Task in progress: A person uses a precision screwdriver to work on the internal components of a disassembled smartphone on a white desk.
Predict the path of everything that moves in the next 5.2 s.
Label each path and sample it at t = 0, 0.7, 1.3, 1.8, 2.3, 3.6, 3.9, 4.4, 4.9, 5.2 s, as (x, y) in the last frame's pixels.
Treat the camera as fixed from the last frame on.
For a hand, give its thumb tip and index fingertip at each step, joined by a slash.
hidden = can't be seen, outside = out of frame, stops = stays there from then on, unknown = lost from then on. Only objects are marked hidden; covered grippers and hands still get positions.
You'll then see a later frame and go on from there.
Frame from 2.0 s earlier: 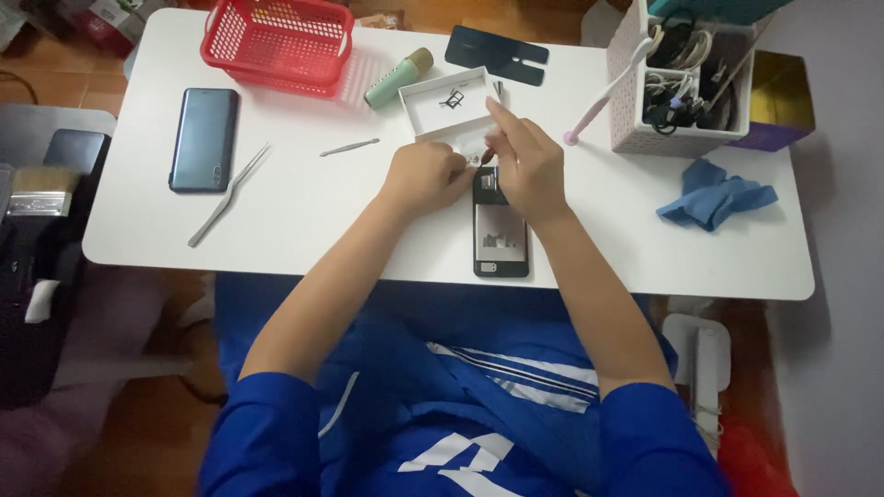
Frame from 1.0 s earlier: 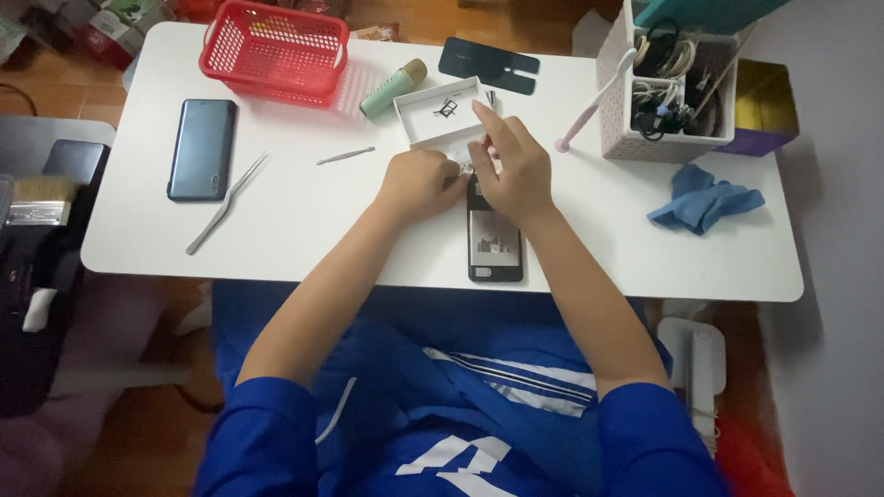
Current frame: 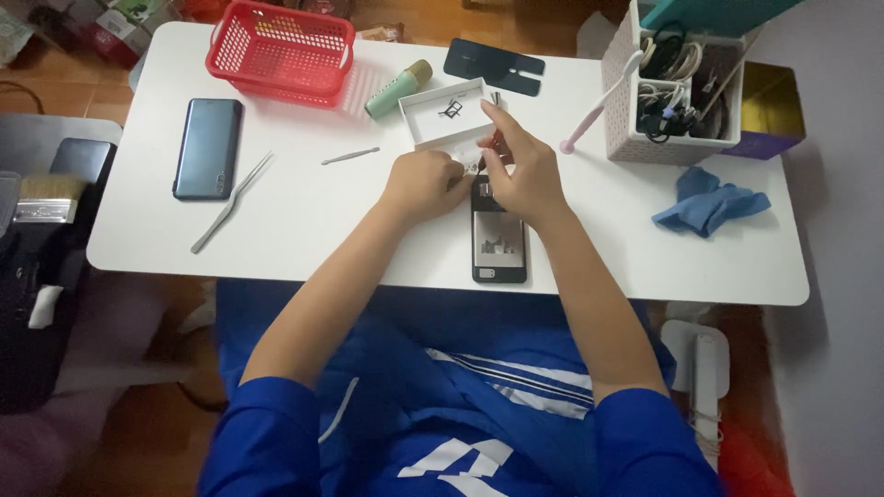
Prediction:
left hand: (466, 179)/(451, 191) (465, 178)/(453, 188) (465, 179)/(453, 187) (464, 177)/(452, 188) (472, 173)/(464, 150) (444, 130)/(455, 139) stops
right hand: (483, 147)/(483, 104) (493, 138)/(504, 114) (483, 142)/(491, 120) (491, 135)/(501, 112) (504, 128)/(520, 102) (492, 149)/(510, 154) stops

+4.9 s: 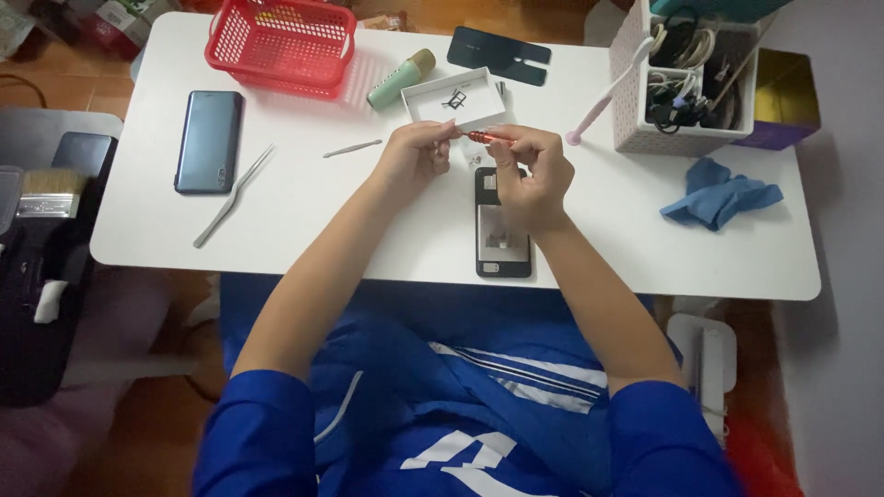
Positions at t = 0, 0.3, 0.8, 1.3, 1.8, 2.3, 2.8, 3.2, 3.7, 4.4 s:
red precision screwdriver: (495, 139) (495, 139) (496, 137) (526, 131) (534, 132) (565, 146) (559, 149) (559, 148) (555, 149) (553, 151)
left hand: (450, 122)/(464, 130) (452, 124)/(464, 133) (453, 121)/(469, 130) (449, 121)/(456, 141) (485, 180)/(462, 187) (496, 227)/(499, 200) (502, 241)/(505, 221) stops
right hand: (497, 141)/(512, 145) (497, 140)/(512, 145) (498, 137)/(514, 141) (531, 118)/(548, 95) (548, 110)/(553, 83) (588, 132)/(599, 110) (582, 134)/(590, 113) (577, 134)/(584, 114) stops

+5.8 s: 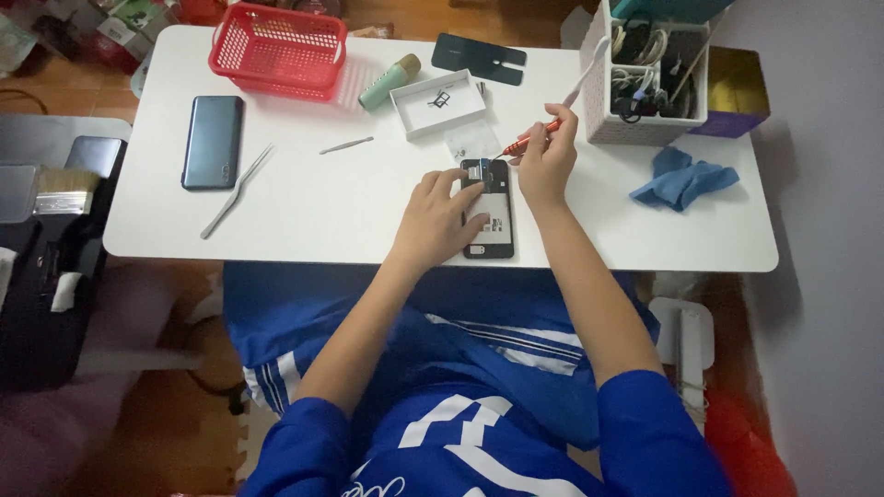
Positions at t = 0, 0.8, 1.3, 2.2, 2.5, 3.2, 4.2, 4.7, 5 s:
red precision screwdriver: (526, 141) (527, 139) (527, 140) (525, 139) (530, 138) (532, 137) (526, 139) (525, 139) (508, 142)
left hand: (481, 216)/(479, 185) (479, 213)/(473, 186) (488, 207)/(482, 174) (499, 193)/(492, 166) (499, 189)/(492, 163) (497, 187)/(491, 163) (484, 188)/(487, 175) stops
right hand: (543, 124)/(547, 107) (543, 124)/(546, 107) (542, 123)/(546, 105) (546, 121)/(551, 103) (551, 121)/(558, 101) (551, 120)/(557, 101) (540, 121)/(545, 103) (537, 122)/(541, 104) (514, 127)/(519, 98)

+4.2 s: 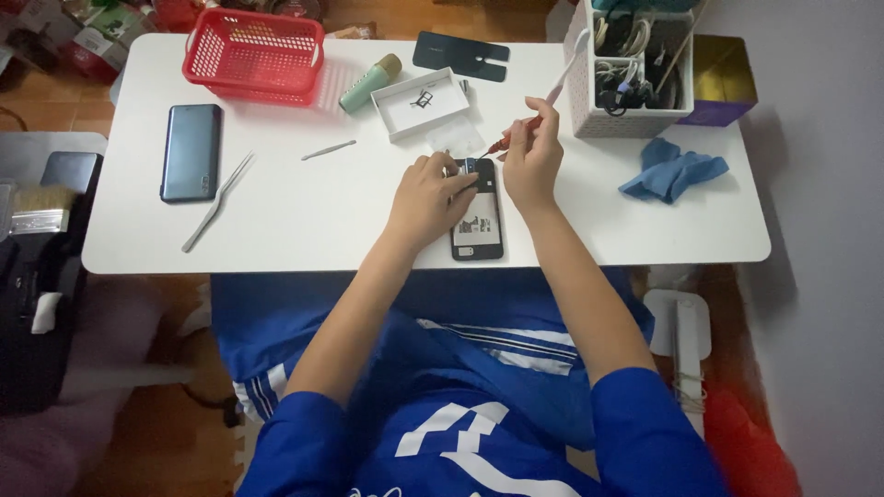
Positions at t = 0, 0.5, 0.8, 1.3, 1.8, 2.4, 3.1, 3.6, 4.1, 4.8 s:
red precision screwdriver: (511, 138) (510, 139) (492, 142) (484, 135) stops
right hand: (524, 120)/(528, 101) (521, 121)/(525, 102) (497, 127)/(501, 97) (491, 115)/(483, 78) (480, 116)/(486, 80) (477, 120)/(483, 88) (495, 122)/(496, 81) (487, 120)/(489, 92) (487, 121)/(490, 95) (475, 123)/(484, 99)

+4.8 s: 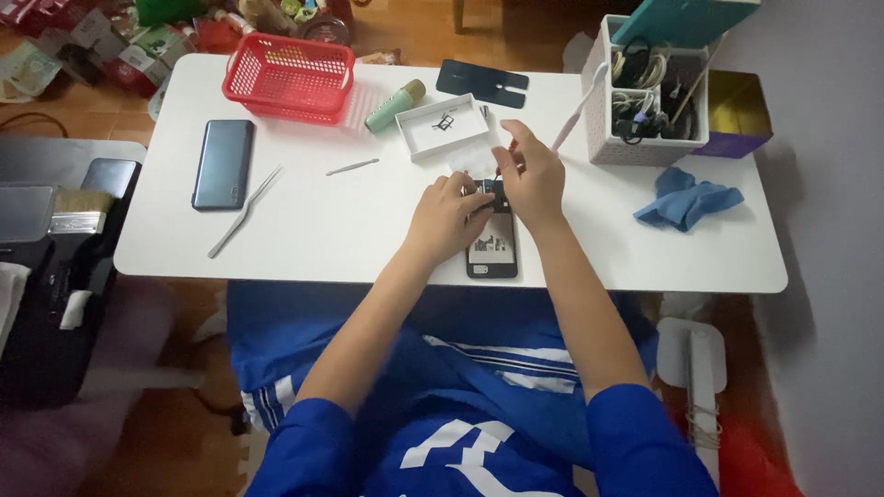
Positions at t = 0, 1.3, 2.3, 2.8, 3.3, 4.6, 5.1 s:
red precision screwdriver: (508, 155) (492, 157) (488, 159) (493, 157) (528, 163) (538, 170) (537, 168)
left hand: (485, 212)/(488, 197) (478, 227)/(480, 207) stops
right hand: (494, 146)/(504, 124) (495, 148)/(505, 136) (484, 152)/(493, 140) (491, 148)/(504, 133) (533, 153)/(552, 133) (544, 156)/(561, 144) (544, 154)/(561, 141)

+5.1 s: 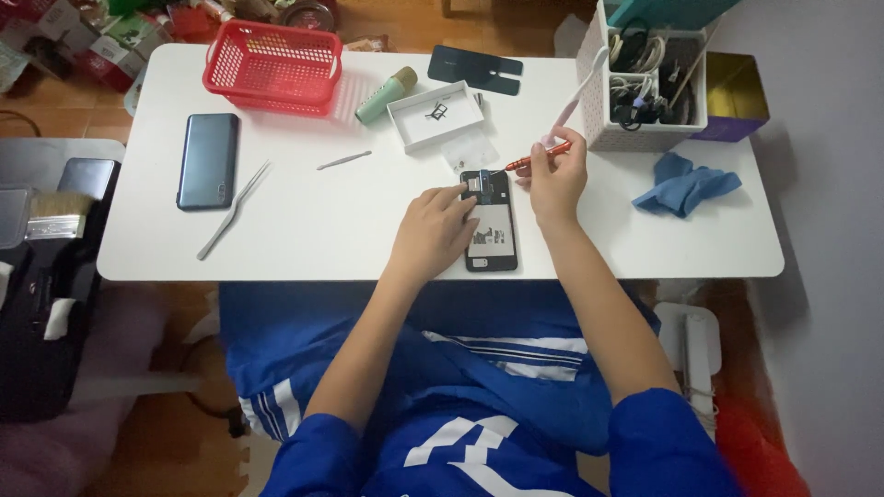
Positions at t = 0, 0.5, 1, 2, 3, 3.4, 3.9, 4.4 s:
red precision screwdriver: (533, 159) (533, 158) (533, 160) (531, 159) (528, 159) (512, 160) (500, 151) (502, 153)
right hand: (541, 144)/(558, 130) (541, 146)/(557, 130) (540, 146)/(554, 129) (542, 144)/(556, 129) (538, 146)/(550, 128) (513, 149)/(518, 121) (502, 138)/(495, 98) (493, 140)/(496, 109)

